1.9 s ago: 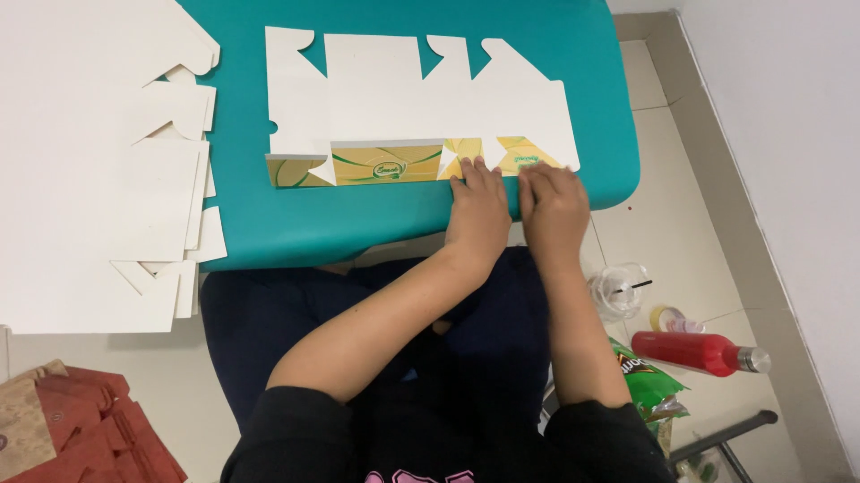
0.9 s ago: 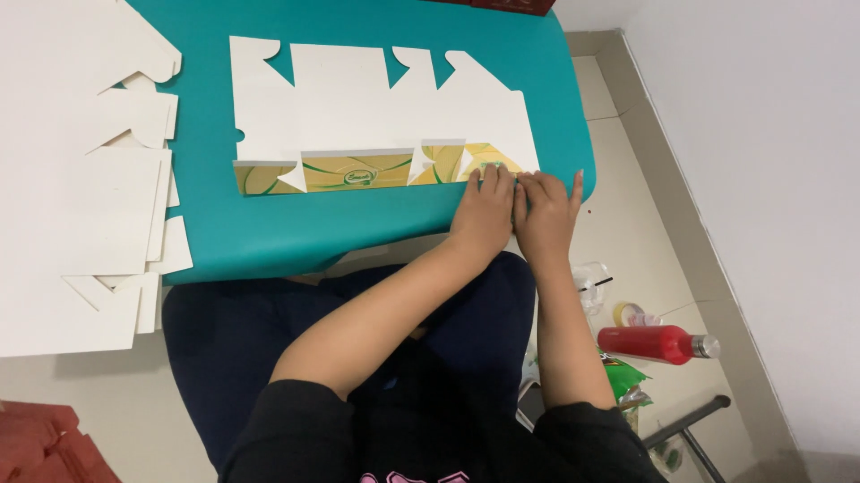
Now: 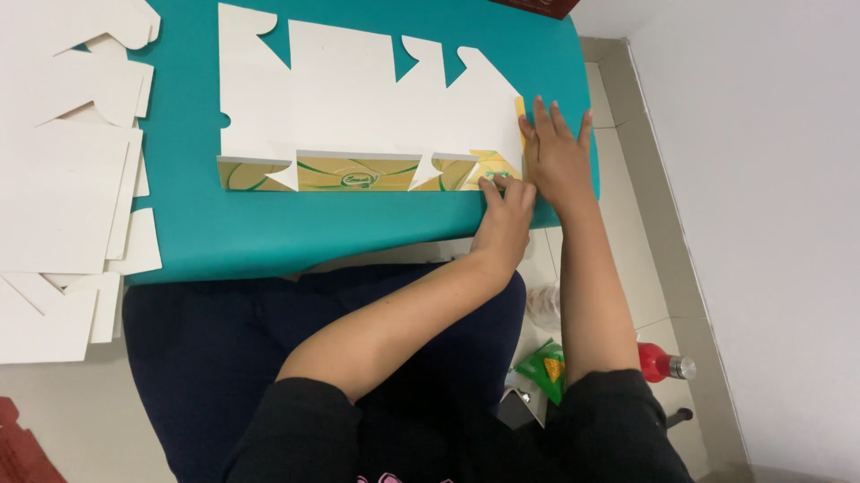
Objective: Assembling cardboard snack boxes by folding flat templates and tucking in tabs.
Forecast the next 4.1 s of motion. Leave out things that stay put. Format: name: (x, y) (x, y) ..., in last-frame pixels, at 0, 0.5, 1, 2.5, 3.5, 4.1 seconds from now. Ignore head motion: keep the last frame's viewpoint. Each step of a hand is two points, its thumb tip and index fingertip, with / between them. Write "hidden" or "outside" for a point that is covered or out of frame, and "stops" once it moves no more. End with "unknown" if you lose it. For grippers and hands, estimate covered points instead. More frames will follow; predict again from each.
yellow and white cardboard snack box: (370, 110) (379, 108) (420, 161) (435, 151) stops
left hand: (519, 225)/(513, 184) (525, 226)/(533, 181) (511, 292)/(523, 293) (294, 194)/(288, 194) (331, 211)/(293, 186) (399, 247)/(373, 193)
right hand: (530, 129)/(535, 103) (560, 167)/(549, 139) (539, 232)/(526, 194) (358, 199)/(354, 194) (406, 243)/(393, 215) (411, 185)/(410, 175)

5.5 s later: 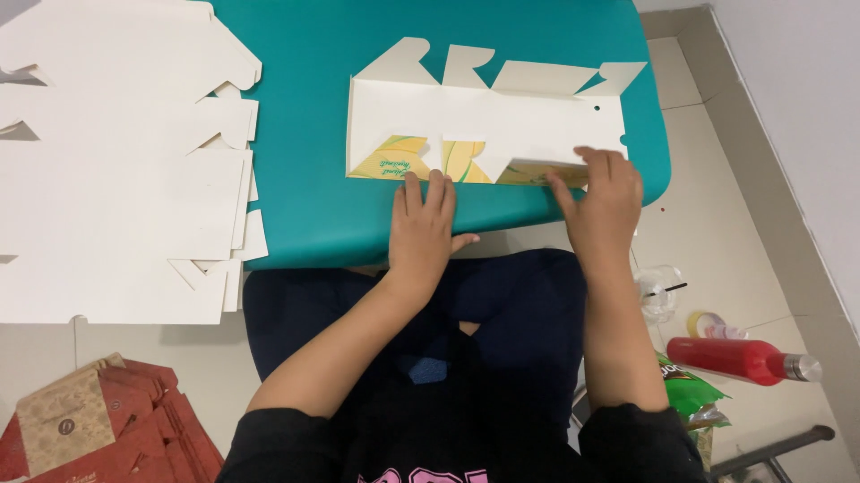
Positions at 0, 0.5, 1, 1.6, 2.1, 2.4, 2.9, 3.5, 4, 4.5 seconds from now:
yellow and white cardboard snack box: (489, 123) (488, 123) (489, 125) (491, 124) (491, 130) (493, 128) (481, 130) (476, 123) (469, 123) (463, 120)
left hand: (476, 238)/(444, 181) (510, 250)/(490, 188) (538, 254)/(538, 181) (538, 257)/(512, 191) (578, 269)/(572, 195) (582, 270)/(587, 194) (592, 254)/(574, 191) (525, 168)/(529, 160) (520, 169)/(522, 164) (517, 161)/(527, 152)
right hand: (551, 181)/(574, 155) (529, 174)/(534, 176) (571, 188)/(573, 191) (560, 198)/(575, 187) (602, 223)/(593, 195) (609, 178)/(656, 153) (614, 174)/(626, 163) (617, 174)/(630, 162) (584, 167)/(585, 156) (552, 166)/(548, 159)

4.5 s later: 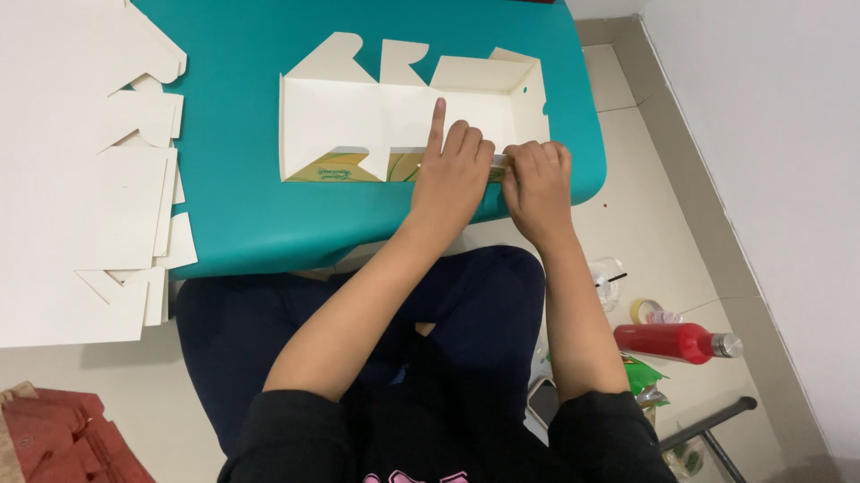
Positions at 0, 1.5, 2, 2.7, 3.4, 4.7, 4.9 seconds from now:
yellow and white cardboard snack box: (417, 114) (435, 107) (410, 99) (422, 93) (422, 91) (416, 84) (419, 100)
left hand: (472, 156)/(482, 147) (451, 155)/(458, 156) (443, 173)/(411, 139) (381, 172)/(388, 161) (382, 171)/(391, 157) (404, 157)/(403, 118) (343, 99)/(332, 73)
right hand: (507, 161)/(503, 154) (533, 147)/(525, 128) (471, 190)/(471, 169) (439, 149)/(442, 143) (424, 160)/(416, 149) (420, 156)/(420, 152) (450, 138)/(450, 145)

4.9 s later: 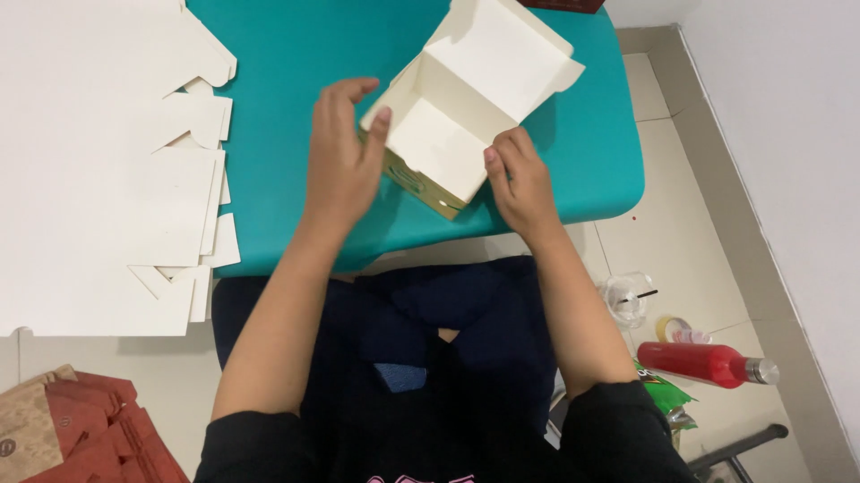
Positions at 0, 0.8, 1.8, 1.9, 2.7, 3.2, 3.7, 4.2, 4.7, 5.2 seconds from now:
yellow and white cardboard snack box: (460, 114) (452, 53) (449, 72) stops
left hand: (389, 113)/(378, 88) (393, 36)/(401, 26) (412, 71)/(386, 17) (417, 74)/(387, 17) (410, 64)/(393, 18) (409, 61)/(393, 16) (408, 62)/(394, 18) (408, 68)/(393, 19) (405, 71)/(393, 20) (394, 89)/(399, 21)
right hand: (487, 151)/(486, 158) (507, 53)/(494, 64) (510, 57)/(510, 35) (508, 59)/(512, 37) (520, 58)/(514, 27) (515, 67)/(515, 33) (512, 68)/(514, 34) (513, 78)/(515, 38) (514, 80)/(515, 40) (502, 88)/(502, 35)

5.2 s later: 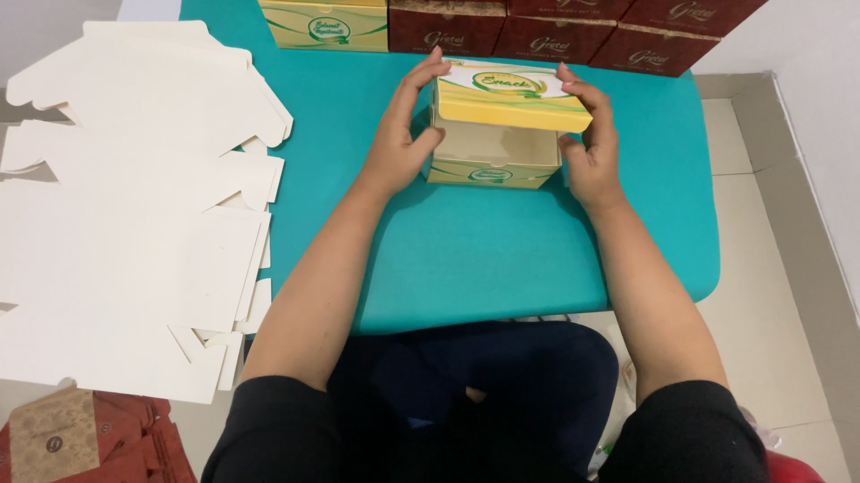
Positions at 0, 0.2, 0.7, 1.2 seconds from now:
left hand: (436, 136)/(448, 67) (462, 145)/(451, 77) (459, 149)/(452, 103) (442, 143)/(449, 103)
right hand: (560, 144)/(568, 86) (560, 152)/(559, 93) (540, 150)/(531, 121) (537, 145)/(517, 109)

